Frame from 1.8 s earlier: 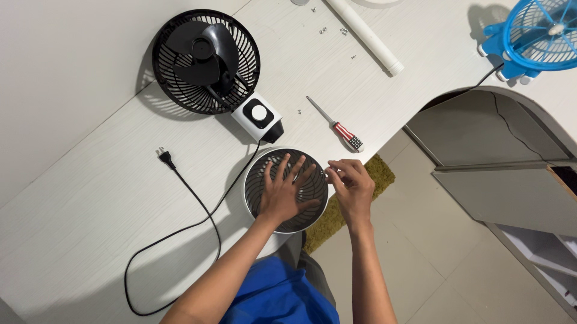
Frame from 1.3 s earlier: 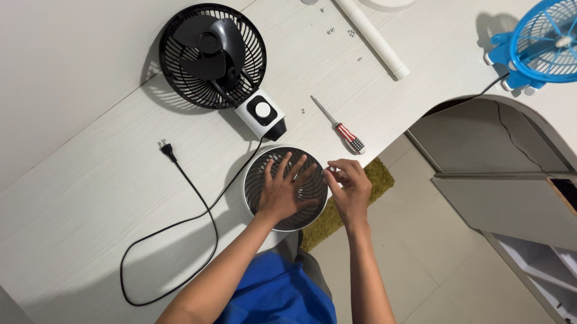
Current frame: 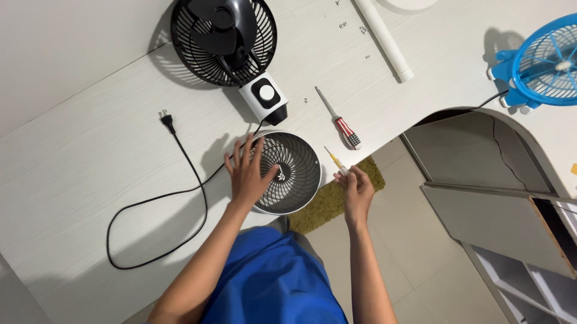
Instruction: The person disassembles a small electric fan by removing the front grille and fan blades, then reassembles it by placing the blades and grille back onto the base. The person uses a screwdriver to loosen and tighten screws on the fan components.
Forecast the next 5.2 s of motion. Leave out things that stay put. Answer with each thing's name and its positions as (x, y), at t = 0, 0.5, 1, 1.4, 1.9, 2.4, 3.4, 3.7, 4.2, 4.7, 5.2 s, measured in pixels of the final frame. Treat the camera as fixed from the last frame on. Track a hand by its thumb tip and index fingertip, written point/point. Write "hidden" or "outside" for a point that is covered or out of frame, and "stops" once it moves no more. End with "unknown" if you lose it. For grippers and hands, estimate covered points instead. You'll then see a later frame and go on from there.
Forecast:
black spiral fan grille: (281, 173) (281, 177) (300, 191) (306, 179) (302, 167) (297, 162) (290, 168) stops
white fan housing ring: (280, 173) (282, 176) (300, 173) (310, 174) (308, 167) (300, 164) (293, 169) stops
small yellow screwdriver with red cap: (337, 162) (330, 162) (368, 174) (388, 194) (364, 200) (361, 186) (346, 157) (338, 167) (334, 160) stops
left hand: (278, 167)/(261, 139) (262, 163)/(243, 151) (269, 174)/(260, 160) (257, 162)/(272, 167) (274, 170)/(283, 151) (306, 197)/(315, 172) (324, 184)/(321, 150) stops
right hand: (353, 173)/(351, 167) (331, 173)/(326, 175) (356, 178)/(351, 179) (363, 185)/(367, 194) (337, 199)/(345, 198) (339, 187)/(347, 181) (356, 165)/(353, 162) (338, 169)/(342, 164) (333, 162)/(339, 160) (333, 160)/(339, 158) (331, 163)/(336, 162)

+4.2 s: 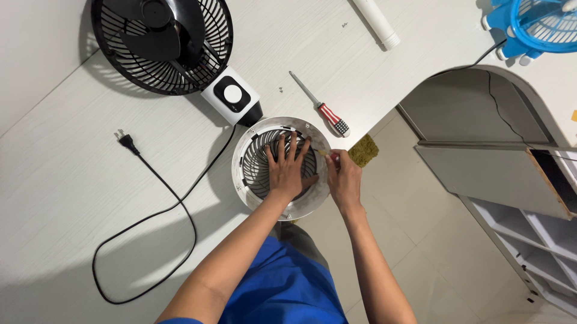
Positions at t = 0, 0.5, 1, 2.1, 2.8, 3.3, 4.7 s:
black spiral fan grille: (279, 166) (280, 164) (280, 165) (268, 169) (268, 173) (278, 170) (278, 170)
white fan housing ring: (282, 168) (283, 167) (283, 168) (269, 173) (270, 176) (279, 176) (279, 176)
small yellow screwdriver with red cap: (327, 154) (329, 153) (327, 151) (339, 149) (327, 150) (369, 128) (379, 60)
left hand: (318, 178)/(308, 138) (319, 178)/(309, 138) (319, 178)/(310, 138) (307, 185)/(300, 148) (304, 171)/(301, 151) (341, 134)/(341, 121) (342, 84)/(341, 63)
right hand: (327, 156)/(332, 153) (327, 155)/(332, 151) (324, 158)/(330, 156) (333, 150)/(333, 145) (319, 148)/(320, 144) (353, 125)/(355, 127) (366, 68)/(371, 60)

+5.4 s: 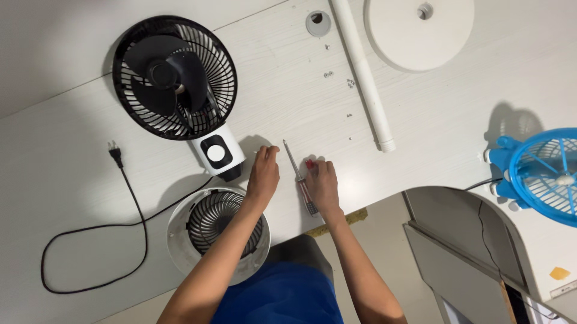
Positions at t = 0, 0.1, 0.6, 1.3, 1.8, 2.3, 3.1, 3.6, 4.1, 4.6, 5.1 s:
small yellow screwdriver with red cap: (312, 167) (308, 167) hidden hidden (311, 180) stops
left hand: (273, 161)/(277, 147) (268, 163)/(269, 149) (267, 169)/(266, 155) (268, 159)/(267, 152) (272, 156)/(268, 155) (332, 142)/(331, 141) (349, 127)/(347, 128) (353, 125)/(349, 127) (333, 142)/(336, 138) (258, 207)/(257, 202) (261, 251)/(242, 231)
right hand: (310, 172)/(314, 161) (305, 174)/(313, 162) (278, 157)/(271, 150) (274, 158)/(274, 155) (308, 151)/(308, 145) (358, 132)/(360, 129) (361, 123)/(363, 121) (361, 123)/(362, 121) (351, 145)/(352, 139) (265, 217)/(270, 201) (263, 213)/(264, 208)

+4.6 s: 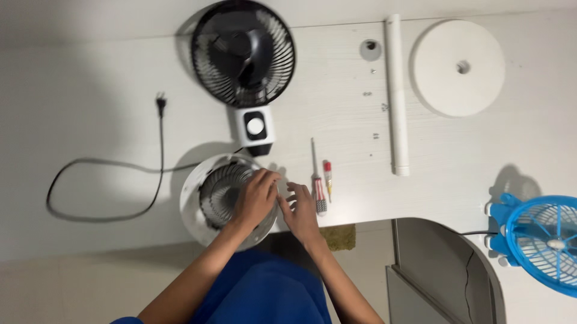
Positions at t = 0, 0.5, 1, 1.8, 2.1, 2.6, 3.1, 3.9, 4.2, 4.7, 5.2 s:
black spiral fan grille: (230, 195) (228, 193) (230, 193) (251, 205) (265, 201) (261, 198) (252, 198) (251, 193) stops
white fan housing ring: (229, 201) (227, 194) (228, 195) (230, 225) (244, 214) (255, 199) (248, 199) (248, 194) stops
left hand: (276, 184)/(277, 179) (265, 231)/(251, 209) (255, 232)/(261, 216) (217, 208)/(236, 202) (218, 200)/(226, 191) (232, 200)/(225, 179) (230, 201)/(233, 172) (246, 208)/(277, 204) (238, 203)/(277, 201) (237, 214)/(278, 200) (243, 218)/(279, 200)
right hand: (279, 196)/(287, 184) (272, 201)/(273, 197) (272, 200)/(270, 199) (239, 267)/(267, 235) (244, 255)/(259, 235) (243, 243)/(250, 229) (251, 235)/(280, 225) (284, 220)/(293, 204) (288, 214)/(298, 201) (291, 212)/(300, 194) (291, 220)/(301, 205)

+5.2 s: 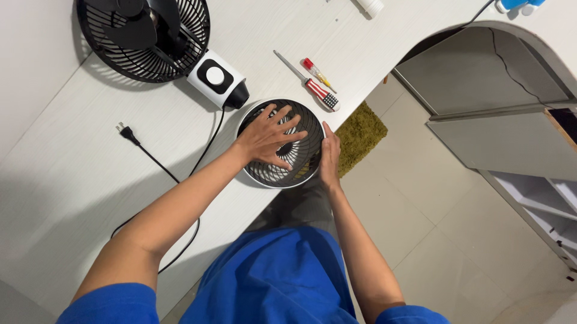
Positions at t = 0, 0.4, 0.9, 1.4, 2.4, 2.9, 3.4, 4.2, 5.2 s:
left hand: (289, 170)/(306, 131) (296, 172)/(309, 131) (298, 171)/(307, 130) (271, 159)/(256, 134) (273, 166)/(261, 136) (253, 174)/(256, 148) (251, 153)/(239, 144) (255, 155)/(247, 150) (304, 116)/(300, 110)
right hand: (328, 139)/(325, 124) (334, 139)/(334, 125) (333, 141)/(331, 129) (311, 146)/(310, 128) (309, 149)/(303, 131) (324, 151)/(317, 136) (335, 112)/(320, 120) (324, 124)/(322, 115) (342, 105)/(343, 96)

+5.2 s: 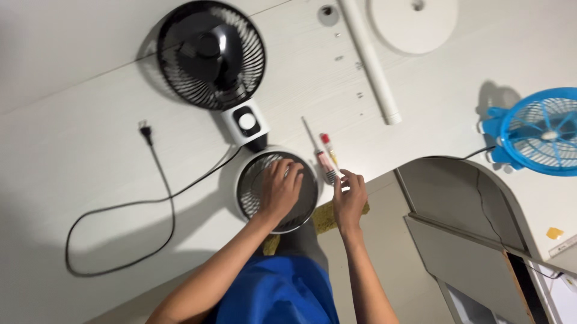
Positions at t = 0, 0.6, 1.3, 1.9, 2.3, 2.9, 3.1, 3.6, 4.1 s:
black spiral fan grille: (277, 192) (280, 188) (280, 188) (280, 188) (280, 188) (280, 188) (280, 188) (290, 196) (332, 130)
white fan housing ring: (276, 189) (276, 189) (276, 189) (276, 189) (276, 189) (276, 189) (276, 189) (291, 193) (330, 132)
tiny silver screw: (361, 114) (360, 116) (360, 118) (319, 163) (285, 187) (283, 188) (283, 188) hidden hidden
left hand: (302, 175)/(300, 169) (350, 131)/(353, 122) (347, 132)/(351, 121) (314, 168)/(318, 157) (268, 188)/(272, 178) (264, 195)/(269, 182) (259, 195)/(240, 171) (268, 202)/(244, 173) (308, 145)/(281, 121)
right hand: (337, 178)/(341, 171) (362, 128)/(362, 121) (357, 124)/(357, 120) (319, 166)/(321, 163) (286, 191)/(287, 186) (295, 194)/(298, 188) (313, 197)/(329, 189) (327, 204)/(334, 190) (361, 153)/(369, 149)

